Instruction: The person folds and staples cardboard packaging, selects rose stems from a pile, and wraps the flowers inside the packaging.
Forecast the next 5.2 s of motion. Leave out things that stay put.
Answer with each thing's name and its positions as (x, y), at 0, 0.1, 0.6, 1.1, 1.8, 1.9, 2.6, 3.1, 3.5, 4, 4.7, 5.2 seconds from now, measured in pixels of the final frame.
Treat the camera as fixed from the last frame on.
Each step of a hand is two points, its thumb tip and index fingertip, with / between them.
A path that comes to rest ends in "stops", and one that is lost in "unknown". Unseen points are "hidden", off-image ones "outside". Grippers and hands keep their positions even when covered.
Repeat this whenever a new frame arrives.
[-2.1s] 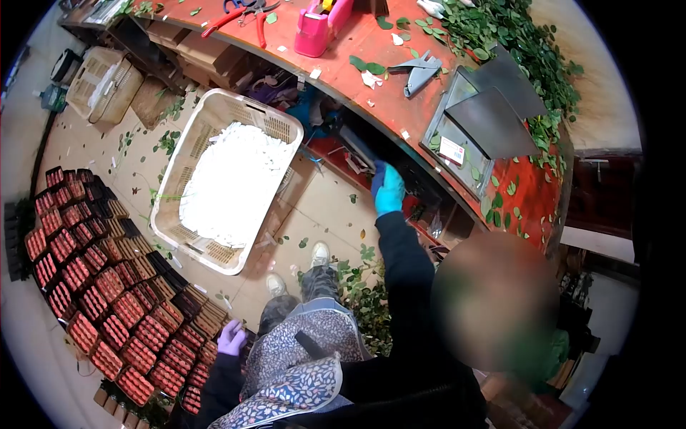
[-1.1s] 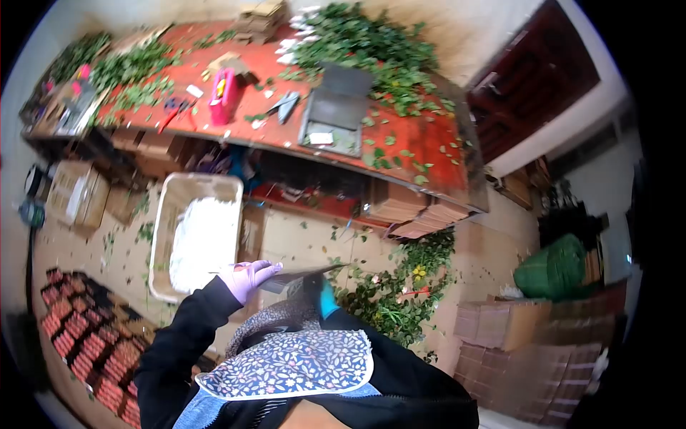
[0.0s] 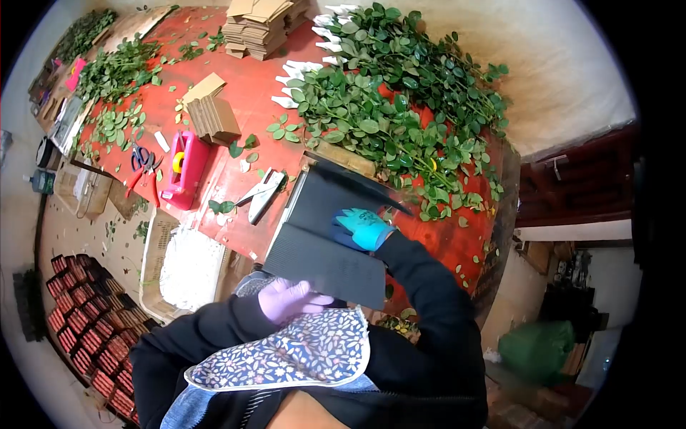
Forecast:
black wrapping sheet with clear film: (327, 227) (330, 213) (330, 215) (327, 219) (328, 224) (330, 224) (329, 222) (332, 220) (331, 218) (331, 224) (321, 226) (316, 216)
left hand: (306, 289)/(323, 279) (283, 296)/(303, 290) (305, 217)/(312, 220) (304, 215)/(311, 203) (303, 215)/(307, 201) (302, 215)/(308, 201) (300, 216)/(307, 199) (302, 215)/(307, 199) (304, 218)/(308, 198) (305, 218)/(308, 198) (301, 212)/(306, 198) (228, 114)/(201, 99)
right hand: (339, 234)/(336, 219) (339, 235)/(335, 219) (329, 227)/(329, 208) (337, 223)/(329, 202) (374, 239)/(365, 239) (375, 240)/(367, 241) (382, 264)/(374, 261) (394, 206)/(397, 189) (377, 227)/(368, 221) (452, 218)/(433, 228) (315, 223)/(316, 198) (316, 224)/(314, 199)

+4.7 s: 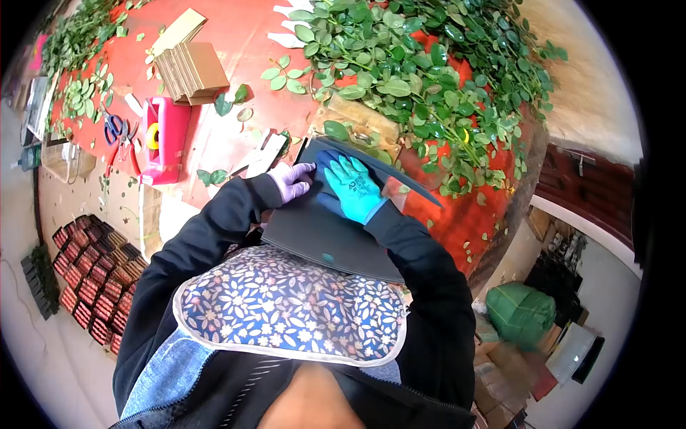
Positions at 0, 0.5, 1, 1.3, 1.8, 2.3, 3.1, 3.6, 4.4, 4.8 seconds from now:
black wrapping sheet with clear film: (330, 204) (324, 191) (326, 203) (351, 206) (351, 206) (353, 203) (346, 211) (348, 205) (353, 198) (351, 205)
small brown cardboard piece: (205, 68) (202, 64) (247, 156) (327, 172) (330, 171) (327, 175) (320, 177) (320, 178) (321, 186) (315, 197)
pile of leafy rose stems: (391, 86) (391, 86) (391, 86) (391, 86) (391, 86) (391, 86) (391, 86) (391, 86) (390, 71) (369, 97)
left hand: (307, 187)/(314, 167) (208, 64)/(171, 51) (239, 150)/(250, 137) (312, 181)/(305, 170) (315, 181)/(304, 167) (315, 185)/(303, 170) (285, 172)/(292, 165) (320, 176)/(321, 168) (306, 180)/(322, 171) (311, 175)/(318, 164)
right hand: (324, 199)/(325, 168) (324, 200)/(323, 169) (326, 201)/(326, 169) (330, 201)/(326, 173) (335, 196)/(339, 183) (329, 201)/(325, 176) (329, 197)/(326, 174) (331, 197)/(329, 177) (404, 45)/(420, 29) (399, 65)/(399, 51)

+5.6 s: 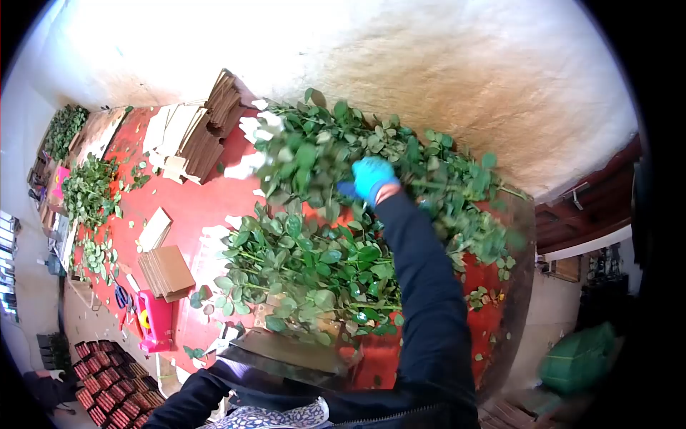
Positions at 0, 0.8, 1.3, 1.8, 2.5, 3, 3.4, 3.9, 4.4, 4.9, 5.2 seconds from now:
small brown cardboard piece: hidden (266, 373) (261, 372) (260, 371) (256, 370) (249, 369) (251, 369) (250, 368) (250, 367) (257, 370) (251, 387)
bunch of white-netted roses: (348, 172) (359, 211) (322, 216) (285, 205) (307, 179) (328, 160) (320, 176) (357, 141) (412, 142) hidden (328, 402)
left hand: (261, 349)/(264, 339) (256, 361)/(259, 357) (253, 361)/(263, 352) stops
right hand: (341, 187)/(362, 174) (371, 218)/(379, 206) (326, 222)/(323, 214) (298, 209)/(299, 205) (310, 187)/(315, 162) (341, 171)/(348, 170) (331, 181)/(332, 177) (371, 176)/(376, 176) (442, 182)/(444, 177) unknown

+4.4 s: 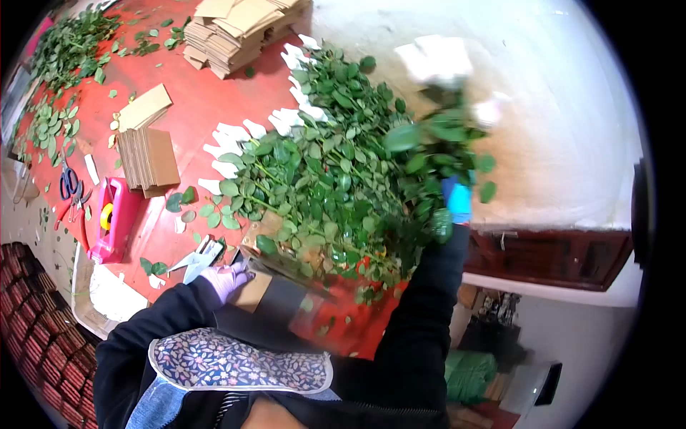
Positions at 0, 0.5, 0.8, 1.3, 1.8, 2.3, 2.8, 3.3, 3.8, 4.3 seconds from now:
black wrapping sheet with clear film: (277, 299) (281, 299) (268, 315) (268, 311) stops
small brown cardboard piece: (251, 290) (257, 292) (248, 311) (257, 284) stops
bunch of white-netted roses: (442, 145) (542, 313) (347, 321) (314, 307) (310, 308) (303, 309) (300, 312) (295, 309) (302, 313) (292, 305)
left hand: (234, 284)/(250, 275) (236, 286)/(254, 277) (234, 287)/(252, 279) (233, 271)/(245, 251) (239, 295)/(250, 281) (238, 292)/(245, 285) (243, 293)/(259, 286) stops
right hand: (444, 180)/(445, 177) (539, 322)/(544, 318) (381, 346)/(377, 337) (326, 308)/(322, 293) (323, 306)/(321, 293) (323, 301)/(321, 289) (320, 310)/(320, 305) (370, 328)/(360, 309) (313, 314)/(316, 302) (302, 294)/(305, 288)

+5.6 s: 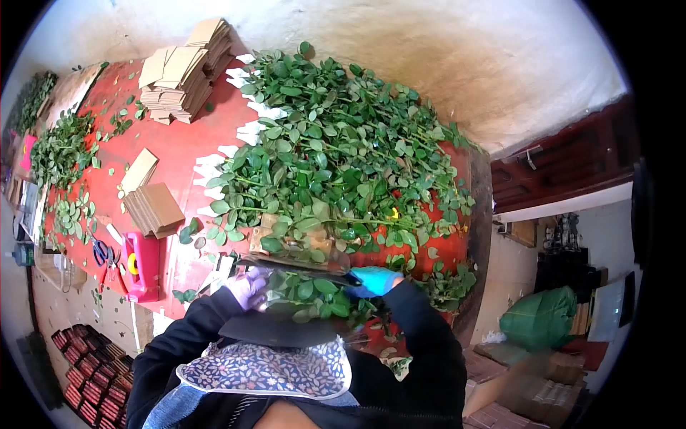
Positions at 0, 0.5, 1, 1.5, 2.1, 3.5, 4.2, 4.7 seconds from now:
black wrapping sheet with clear film: (292, 306) (288, 292) (293, 296) (295, 303) (296, 304) (283, 293) (292, 308) (294, 290)
bunch of white-netted roses: (327, 298) (319, 296) (328, 295) (329, 295) (340, 298) (321, 295) (339, 296) (318, 287)
single white-netted rose: (327, 91) (321, 82) (319, 72) (318, 75) (564, 184) (308, 151) (315, 293) (332, 275)
white foam bud net: hidden (236, 71) (226, 49) (202, 67) hidden (127, 188) (182, 309) (269, 274)
left hand: (263, 297)/(266, 285) (262, 296)/(264, 290) (266, 295)/(264, 288) (264, 296)/(263, 287) (262, 296)/(263, 286) (266, 297)/(275, 274) (253, 289)/(258, 273) (264, 288)/(275, 270)
right hand: (353, 289)/(348, 276) (318, 89)/(315, 81) (342, 94)/(338, 76) (346, 89)/(346, 76) (585, 164)/(584, 152) (311, 152)/(299, 142) (368, 284)/(352, 270) (359, 274)/(360, 258)

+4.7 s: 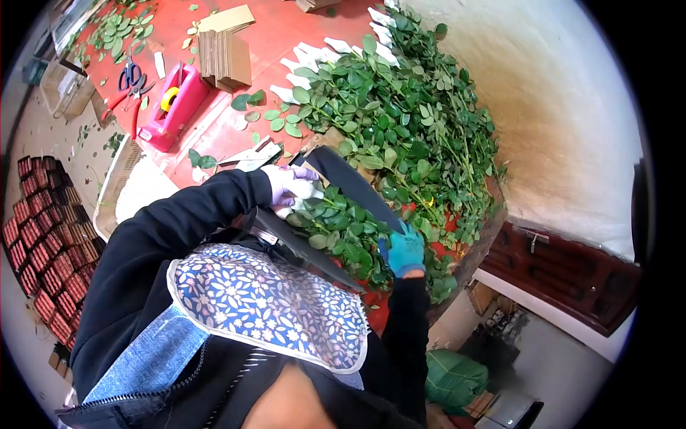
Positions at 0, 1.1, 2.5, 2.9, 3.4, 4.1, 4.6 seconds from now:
black wrapping sheet with clear film: (322, 220) (314, 226) (310, 230) (300, 232) (303, 231) (305, 230) (298, 230)
bunch of white-netted roses: (348, 231) (344, 230) (344, 233) (336, 234) (336, 234) (336, 233) (329, 233)
single white-netted rose: (367, 227) (356, 220) (357, 226) (349, 228) (348, 227) (348, 223) (341, 225)
white foam bud net: (302, 190) (312, 187) (309, 187) (304, 186) (297, 186) (264, 195) (252, 165)
left hand: (292, 201)/(315, 190) (295, 188)/(298, 177) (309, 173)/(303, 164) (301, 173)/(299, 172) (298, 171)/(295, 174) (271, 169)/(275, 163) (264, 146)/(260, 149)
right hand: (384, 239)/(392, 226) (335, 207)/(346, 200) (339, 214)/(347, 203) (339, 216)/(344, 201) (336, 224)/(341, 202) (334, 218)/(336, 199) (329, 221)/(332, 202)

